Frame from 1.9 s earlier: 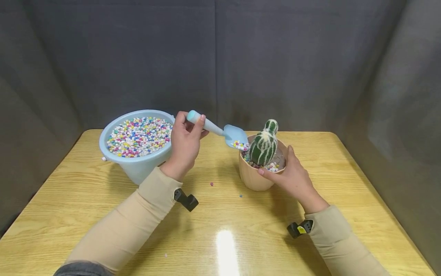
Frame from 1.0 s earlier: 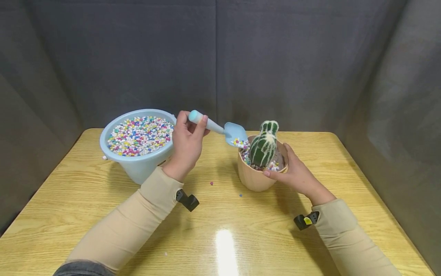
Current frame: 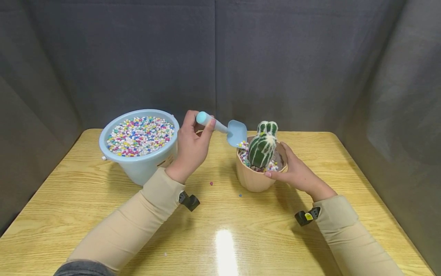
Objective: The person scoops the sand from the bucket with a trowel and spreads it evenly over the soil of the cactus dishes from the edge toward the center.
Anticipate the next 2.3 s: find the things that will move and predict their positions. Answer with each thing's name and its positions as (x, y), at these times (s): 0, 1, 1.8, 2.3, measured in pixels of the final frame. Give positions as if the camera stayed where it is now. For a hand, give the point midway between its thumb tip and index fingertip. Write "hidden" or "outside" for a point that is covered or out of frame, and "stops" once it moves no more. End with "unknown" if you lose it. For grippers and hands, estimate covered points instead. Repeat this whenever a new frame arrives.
light blue plastic trowel: (223, 129) (228, 130) (229, 131) (231, 133)
left hand: (212, 122) (220, 126) (221, 129) (226, 135)

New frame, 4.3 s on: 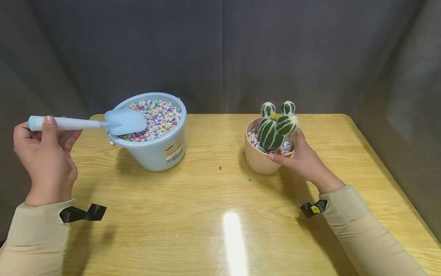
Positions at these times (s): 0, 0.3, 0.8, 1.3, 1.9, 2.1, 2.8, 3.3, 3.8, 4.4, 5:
light blue plastic trowel: (92, 124) (91, 124) (98, 116) (112, 113) (125, 112) (123, 114) (122, 117) (121, 117) (119, 112) (131, 111) (156, 111)
left hand: (60, 118) (60, 116) (71, 106) (91, 102) (106, 102) (107, 104) (101, 107) (93, 109) (90, 107) (101, 104) (123, 101)

